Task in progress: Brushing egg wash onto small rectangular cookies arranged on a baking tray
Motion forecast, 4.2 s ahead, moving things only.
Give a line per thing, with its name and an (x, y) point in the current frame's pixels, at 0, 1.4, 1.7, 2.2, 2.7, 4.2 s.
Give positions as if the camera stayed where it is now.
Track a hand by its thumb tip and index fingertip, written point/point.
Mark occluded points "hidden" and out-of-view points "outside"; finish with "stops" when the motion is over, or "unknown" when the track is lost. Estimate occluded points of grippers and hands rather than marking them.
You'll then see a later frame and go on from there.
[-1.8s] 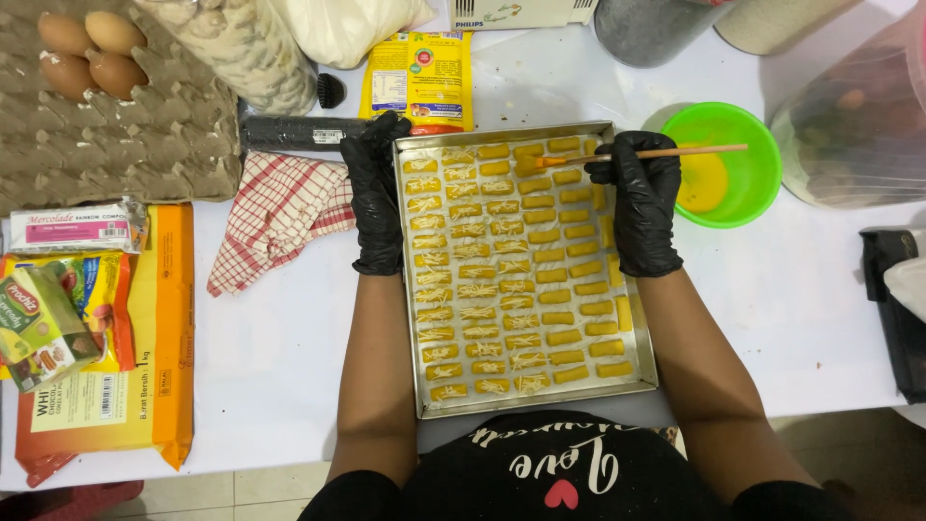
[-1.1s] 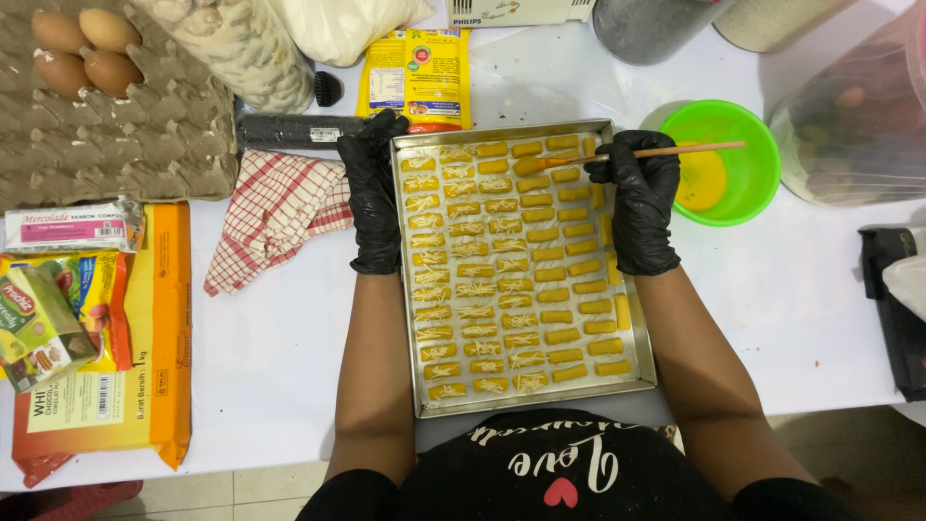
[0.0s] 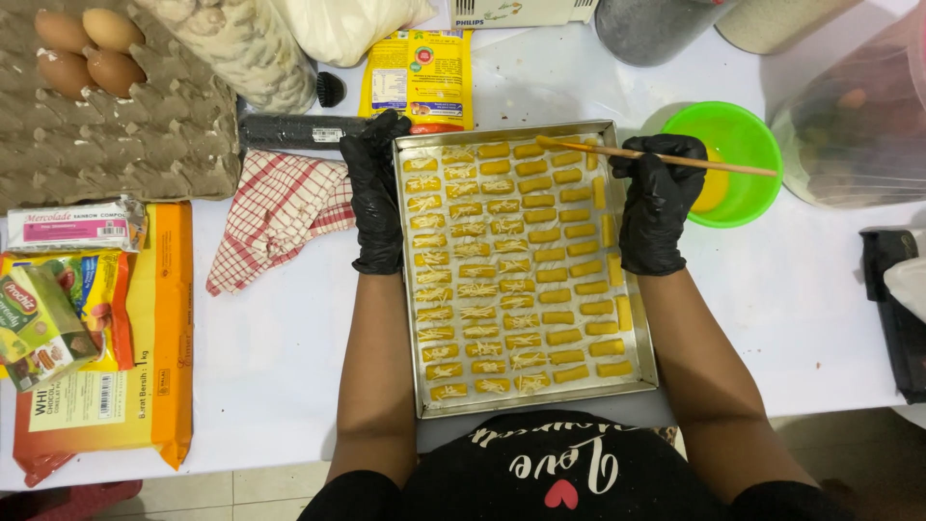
wooden-handled pastry brush: (655, 158) (642, 165) (649, 162) (628, 164) (641, 165) (795, 157)
right hand: (641, 146)/(652, 147) (620, 151)/(625, 158) (616, 158)/(633, 152) (600, 161)/(613, 149) (619, 157)/(631, 150) (765, 144)/(766, 144)

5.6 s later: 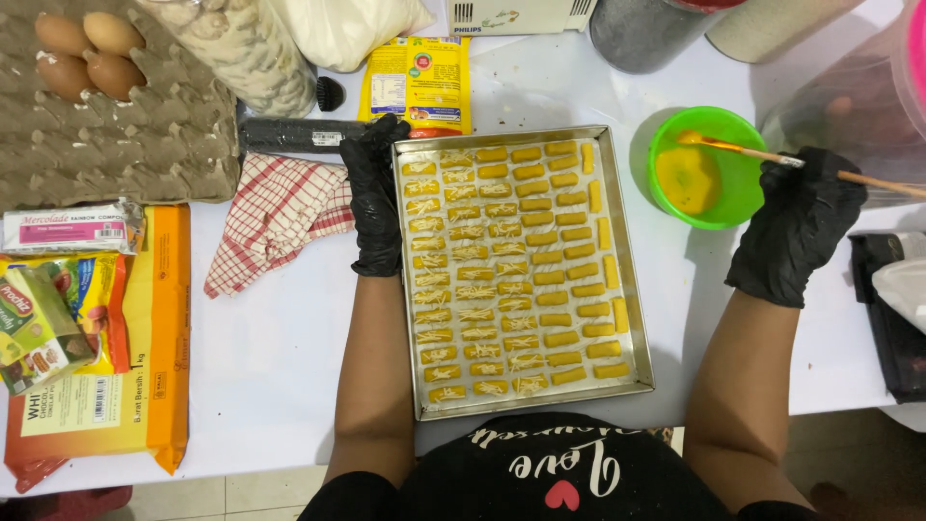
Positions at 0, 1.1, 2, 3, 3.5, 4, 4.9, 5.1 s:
wooden-handled pastry brush: (807, 166) (656, 182) (645, 188) (657, 184) (635, 191) (645, 191) (693, 192) (798, 174)
right hand: (822, 155)/(818, 165) (611, 172)/(632, 169) (611, 179)/(631, 175) (626, 179)/(633, 174) (600, 196)/(629, 175) (612, 193)/(645, 174) (655, 179)/(685, 173) (801, 161)/(814, 171)

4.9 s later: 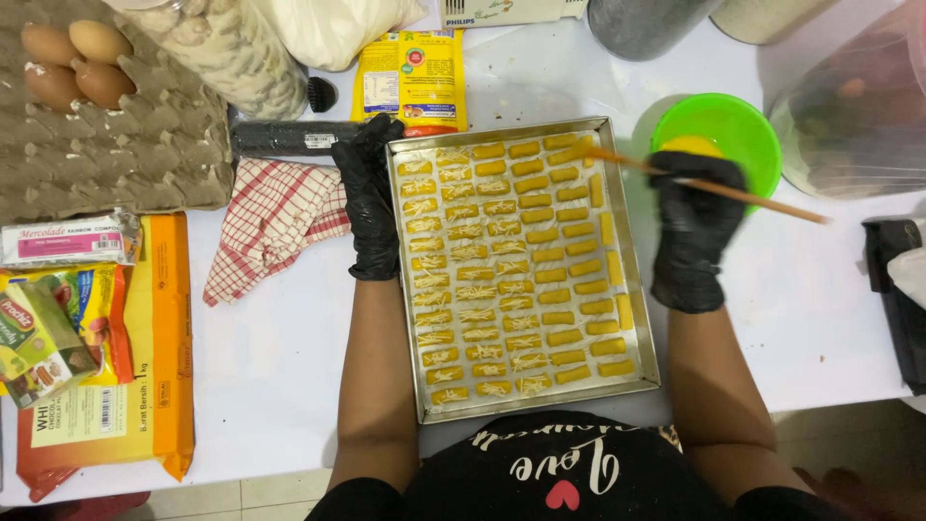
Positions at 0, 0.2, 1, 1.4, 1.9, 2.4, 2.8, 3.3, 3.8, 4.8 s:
wooden-handled pastry brush: (697, 184) (808, 163) (752, 163) (793, 159) (777, 163) (729, 160) (644, 180) (650, 180) (674, 180) (636, 189)
right hand: (657, 171)/(688, 164) (810, 150)/(825, 159) (721, 150)/(731, 144) (769, 142)/(774, 145) (750, 144)/(757, 141) (731, 154)/(746, 154) (615, 162)/(611, 171) (620, 160)/(611, 173) (632, 173)/(646, 170) (601, 197)/(624, 175)

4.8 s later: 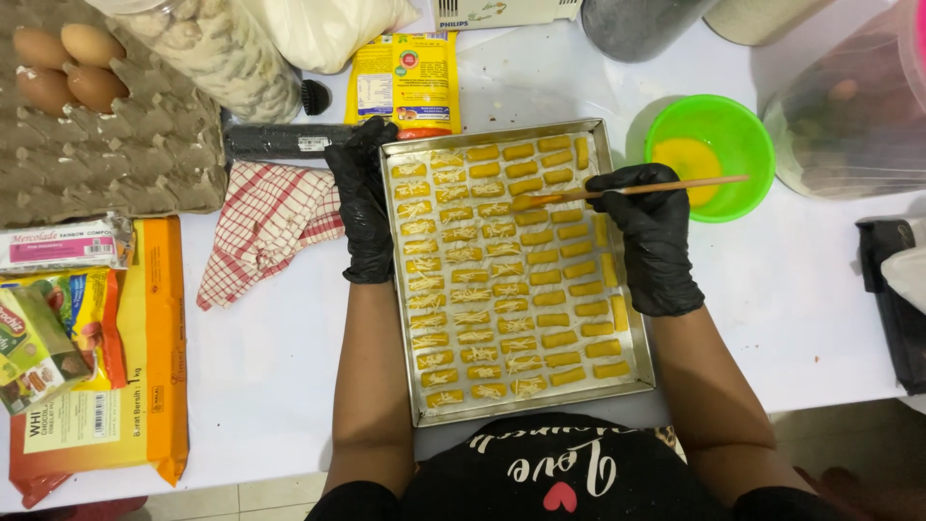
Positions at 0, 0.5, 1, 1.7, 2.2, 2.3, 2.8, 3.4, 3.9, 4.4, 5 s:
wooden-handled pastry brush: (631, 190) (640, 193) (644, 199) (659, 200) (666, 202) (642, 205) (639, 204) (627, 205) (630, 204) (632, 204) (653, 200)
right hand: (596, 197)/(619, 176) (618, 198)/(624, 170) (622, 199)/(639, 164) (626, 208)/(659, 166) (618, 212)/(659, 173) (603, 215)/(637, 180) (599, 205)/(619, 185) (603, 207)/(627, 180) (595, 208)/(613, 186) (596, 206)/(616, 185) (611, 199)/(625, 187)

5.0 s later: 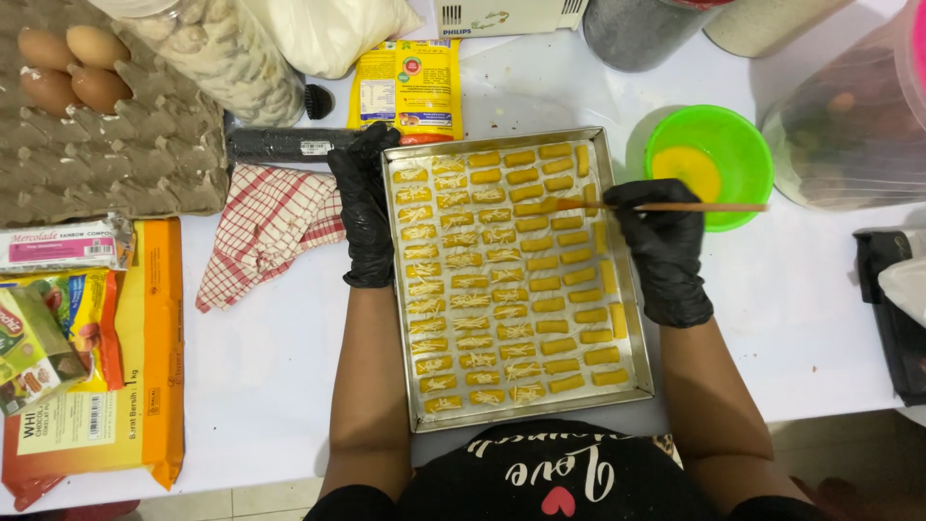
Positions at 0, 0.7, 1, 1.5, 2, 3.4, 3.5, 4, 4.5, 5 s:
wooden-handled pastry brush: (651, 207) (636, 198) (646, 201) (655, 200) (757, 198) (784, 173) (800, 174) stops
right hand: (610, 205)/(623, 193) (603, 188)/(620, 187) (613, 188)/(629, 187) (617, 188)/(635, 185) (738, 175)/(752, 181) (785, 154)/(772, 159) (798, 157)/(785, 160) (797, 159)/(790, 163) (812, 165)/(801, 166) (808, 169)/(792, 176)

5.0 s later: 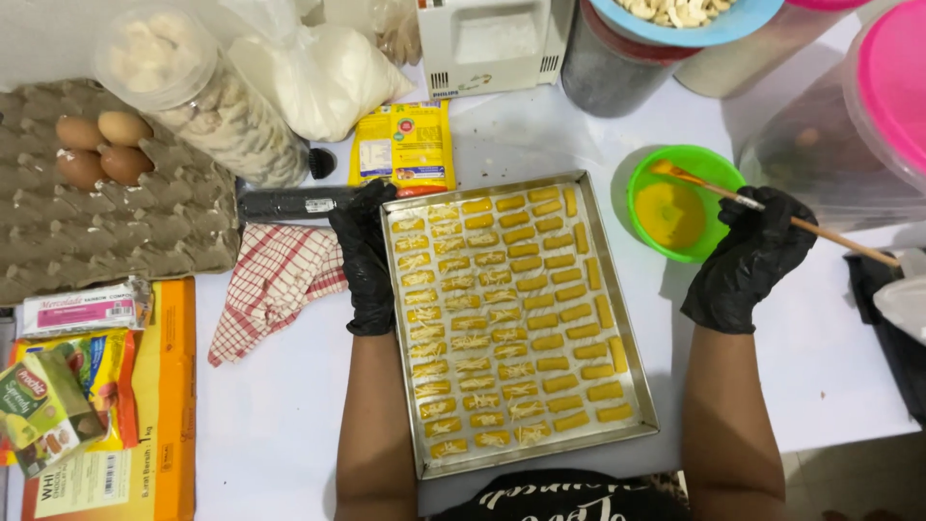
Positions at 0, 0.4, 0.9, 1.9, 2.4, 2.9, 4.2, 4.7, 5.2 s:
wooden-handled pastry brush: (774, 213) (793, 217) (779, 222) (794, 227) (700, 221) (621, 214) (620, 226) (637, 225) (646, 233)
right hand: (781, 204)/(768, 210) (800, 210)/(814, 203) (801, 210)/(790, 228) (795, 212)/(802, 210) (690, 207)/(700, 216) (600, 208)/(613, 198) (598, 212)/(600, 219) (604, 218)/(616, 211) (607, 222)/(620, 217)

